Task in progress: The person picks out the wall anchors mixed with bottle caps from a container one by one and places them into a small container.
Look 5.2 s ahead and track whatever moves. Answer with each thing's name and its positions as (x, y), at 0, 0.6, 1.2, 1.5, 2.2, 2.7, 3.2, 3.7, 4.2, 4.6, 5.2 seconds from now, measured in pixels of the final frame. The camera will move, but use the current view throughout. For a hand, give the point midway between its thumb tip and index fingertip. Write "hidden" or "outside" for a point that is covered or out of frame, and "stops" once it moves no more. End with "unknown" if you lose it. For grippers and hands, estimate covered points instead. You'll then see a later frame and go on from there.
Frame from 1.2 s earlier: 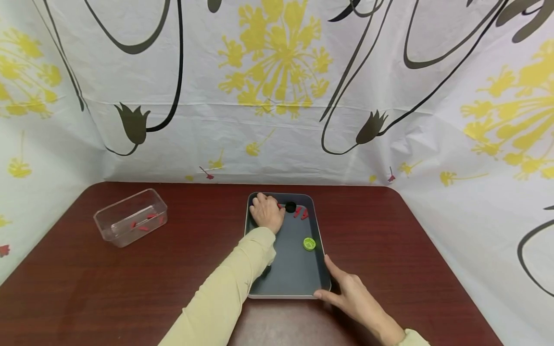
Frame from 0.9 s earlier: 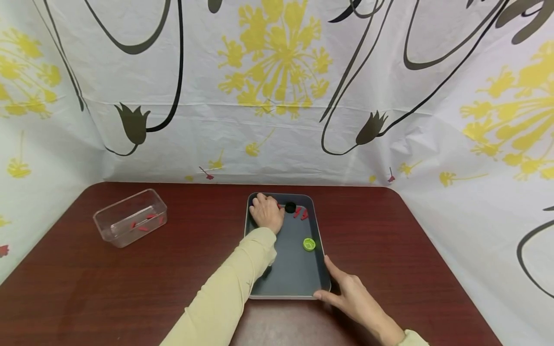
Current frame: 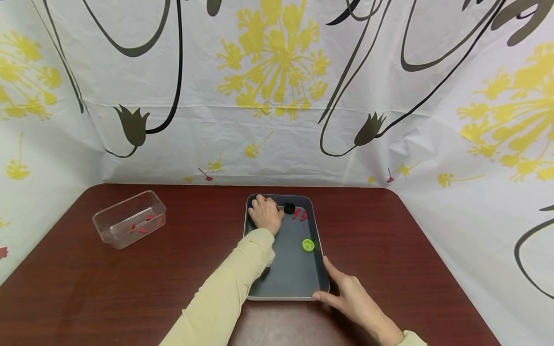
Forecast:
red wall anchor: (280, 208) (279, 205) (273, 198) (246, 195) (189, 195) (157, 204) (146, 209) hidden hidden hidden hidden
left hand: (283, 209) (287, 208) (282, 201) (255, 197) (197, 196) (165, 204) (154, 211) (181, 201) (253, 197) (283, 204) (295, 199)

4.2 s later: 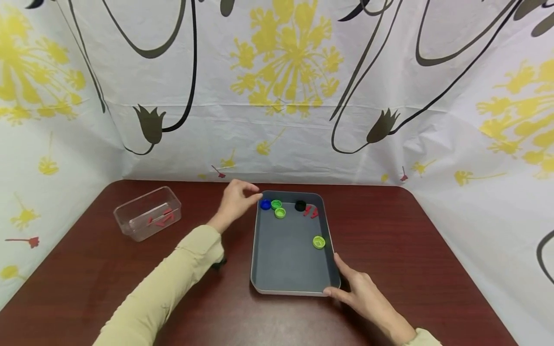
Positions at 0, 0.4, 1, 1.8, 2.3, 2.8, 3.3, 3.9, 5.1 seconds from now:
left hand: (264, 194) (294, 202) (306, 197) (311, 208) (313, 207) stops

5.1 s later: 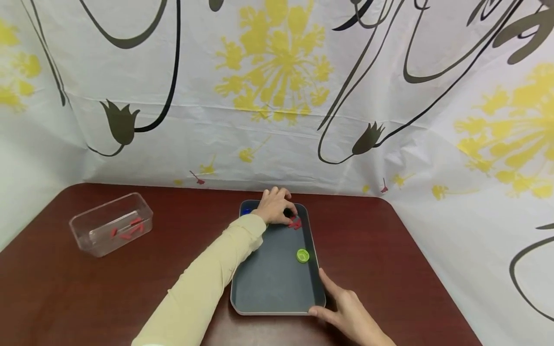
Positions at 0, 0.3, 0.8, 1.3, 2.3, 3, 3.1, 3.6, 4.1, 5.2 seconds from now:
red wall anchor: (293, 221) (292, 221) (292, 220) (290, 215) (278, 206) (253, 214) (248, 214) (198, 207) (135, 210) hidden
left hand: (300, 219) (299, 219) (297, 220) (296, 217) (285, 209) (260, 216) (255, 217) (206, 207) (144, 210) (249, 208)

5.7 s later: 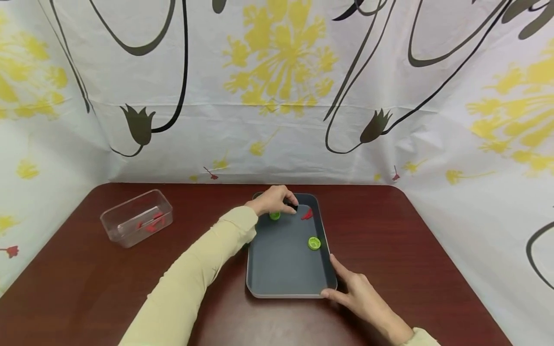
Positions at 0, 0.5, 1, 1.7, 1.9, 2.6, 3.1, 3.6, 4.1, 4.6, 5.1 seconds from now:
red wall anchor: (305, 217) (305, 217) (305, 217) (305, 217) (305, 217) (306, 217) (304, 217) (301, 214) (282, 206) (236, 204) (178, 198)
left hand: (301, 209) (311, 207) (311, 217) (312, 218) (312, 218) (310, 220) (310, 221) (308, 216) (288, 209) (241, 207) (186, 201)

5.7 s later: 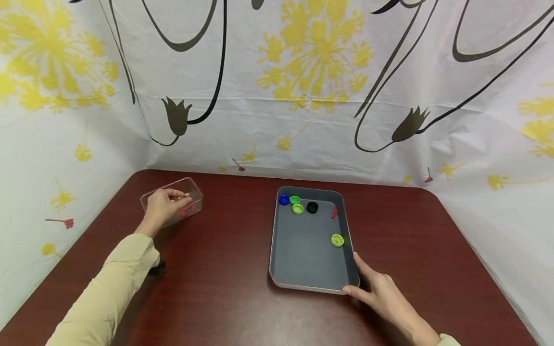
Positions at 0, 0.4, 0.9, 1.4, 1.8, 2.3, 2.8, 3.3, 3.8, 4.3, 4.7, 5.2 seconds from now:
red wall anchor: (334, 210) (334, 210) (334, 210) (334, 210) (334, 210) (334, 210) (334, 210) (334, 210) (336, 209) (336, 208) (336, 208) (327, 197)
left hand: (193, 199) (194, 199) (263, 192) (316, 197) (332, 196) (341, 202) (341, 207) (342, 208) (343, 209) (343, 209) (341, 210) (333, 201)

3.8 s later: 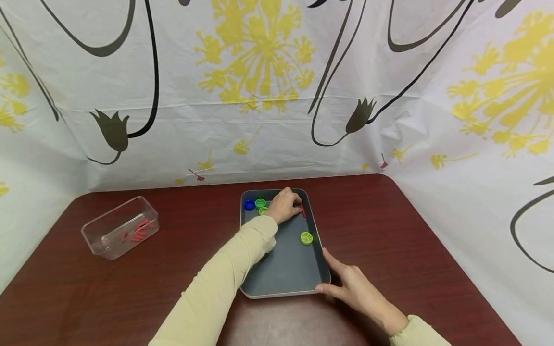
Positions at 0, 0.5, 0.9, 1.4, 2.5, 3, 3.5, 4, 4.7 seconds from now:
red wall anchor: (301, 207) (301, 206) (301, 206) (290, 196) (227, 198) (178, 196) (147, 208) (144, 216) hidden
left hand: (307, 206) (307, 207) (305, 208) (295, 200) (234, 200) (186, 197) (153, 208) (148, 216) (201, 195)

